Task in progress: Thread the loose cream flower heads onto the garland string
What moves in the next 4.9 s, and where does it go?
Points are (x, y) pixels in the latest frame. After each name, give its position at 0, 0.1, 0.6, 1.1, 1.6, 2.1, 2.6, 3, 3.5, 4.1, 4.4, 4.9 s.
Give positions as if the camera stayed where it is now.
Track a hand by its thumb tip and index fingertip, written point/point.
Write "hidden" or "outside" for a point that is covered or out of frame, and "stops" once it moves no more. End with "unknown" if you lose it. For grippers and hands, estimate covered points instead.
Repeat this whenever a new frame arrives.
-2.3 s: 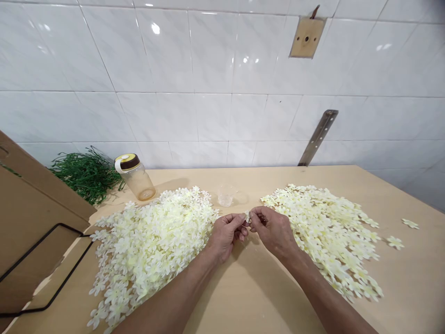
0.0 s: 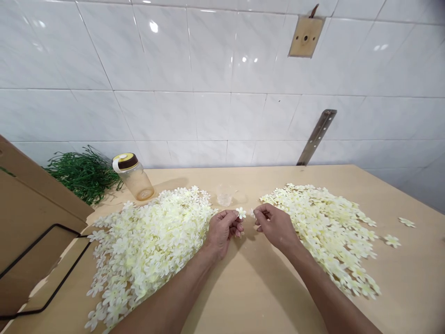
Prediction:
right hand: (255, 212)/(255, 216) (254, 214)/(252, 214) (252, 218)/(248, 223) (252, 215)/(250, 222) (255, 209)/(255, 219) (250, 218)/(245, 219) (253, 216)/(249, 223) (251, 215)/(249, 222) (251, 214)/(249, 221) (251, 209)/(252, 219) (259, 205)/(260, 213) (250, 215)/(248, 210)

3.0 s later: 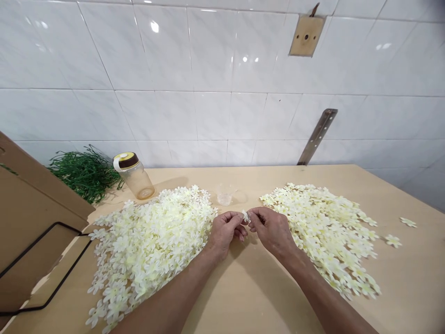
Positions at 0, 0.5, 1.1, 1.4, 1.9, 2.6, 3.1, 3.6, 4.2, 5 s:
small stack of cream fabric flower heads: (245, 216) (245, 216) (245, 215) (242, 211) (243, 215) (244, 217) (233, 210) (235, 210) (242, 213) (246, 218)
left hand: (246, 215)/(246, 221) (247, 218)/(245, 222) (243, 220)/(244, 222) (239, 214)/(239, 218) (241, 217)/(243, 221) (243, 218)/(244, 222) (233, 210)/(234, 216) (234, 210)/(235, 214) (240, 214)/(242, 221) (245, 215)/(246, 221)
right hand: (251, 214)/(249, 221) (251, 213)/(248, 220) (251, 208)/(252, 218) (259, 204)/(259, 212) (250, 214)/(248, 209) (254, 208)/(251, 213) (256, 207)/(253, 211) (255, 214)/(248, 208) (248, 215)/(247, 210) (252, 216)/(247, 220)

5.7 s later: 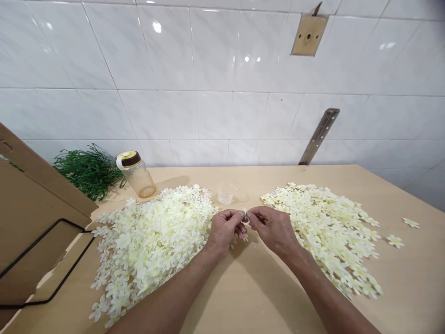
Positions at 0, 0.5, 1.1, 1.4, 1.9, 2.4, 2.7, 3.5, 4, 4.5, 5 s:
small stack of cream fabric flower heads: (245, 215) (247, 214) (237, 207) (238, 208) (246, 215) (247, 214) (246, 211) (240, 206) (243, 210) (246, 214) (248, 214)
left hand: (246, 214)/(246, 219) (246, 213)/(246, 219) (237, 206)/(236, 212) (239, 208)/(238, 213) (246, 212)/(246, 217) (247, 212)/(247, 217) (243, 211)/(245, 216) (237, 208)/(239, 213) (240, 211)/(242, 217) (245, 211)/(247, 218) (247, 211)/(248, 219)

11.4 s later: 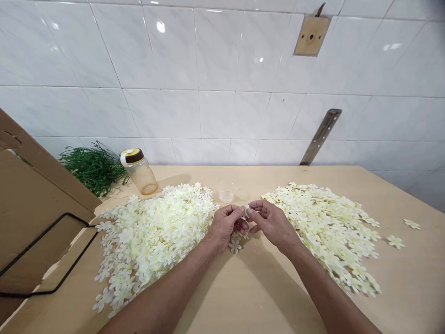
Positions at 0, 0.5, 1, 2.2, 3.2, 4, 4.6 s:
left hand: (247, 207)/(246, 215) (246, 206)/(242, 213) (244, 206)/(242, 213) (240, 202)/(239, 211) (239, 202)/(238, 212) (241, 204)/(242, 208) (240, 208)/(243, 207)
right hand: (247, 210)/(247, 209) (257, 207)/(259, 210) (251, 215)/(252, 220) (250, 213)/(254, 223) (254, 206)/(257, 222) (256, 205)/(260, 220) (253, 207)/(256, 222)

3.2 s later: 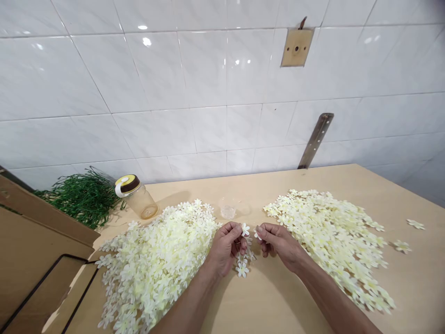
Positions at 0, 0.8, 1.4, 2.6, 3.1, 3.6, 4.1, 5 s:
small stack of cream fabric flower heads: (245, 229) (247, 232) (246, 235) (249, 228) (254, 230) (256, 232) (256, 234) (252, 233)
left hand: (242, 224)/(242, 234) (244, 226)/(246, 228) (244, 229)/(247, 226) (250, 229)/(247, 234) (244, 225)/(241, 233) (243, 223)/(241, 233) (243, 223)/(244, 233) (252, 230)/(251, 236)
right hand: (258, 227)/(262, 242) (260, 225)/(265, 240) (257, 228)/(262, 243) (252, 229)/(252, 240) (256, 228)/(258, 238) (258, 231)/(257, 238) (255, 229)/(260, 245) (255, 230)/(256, 241)

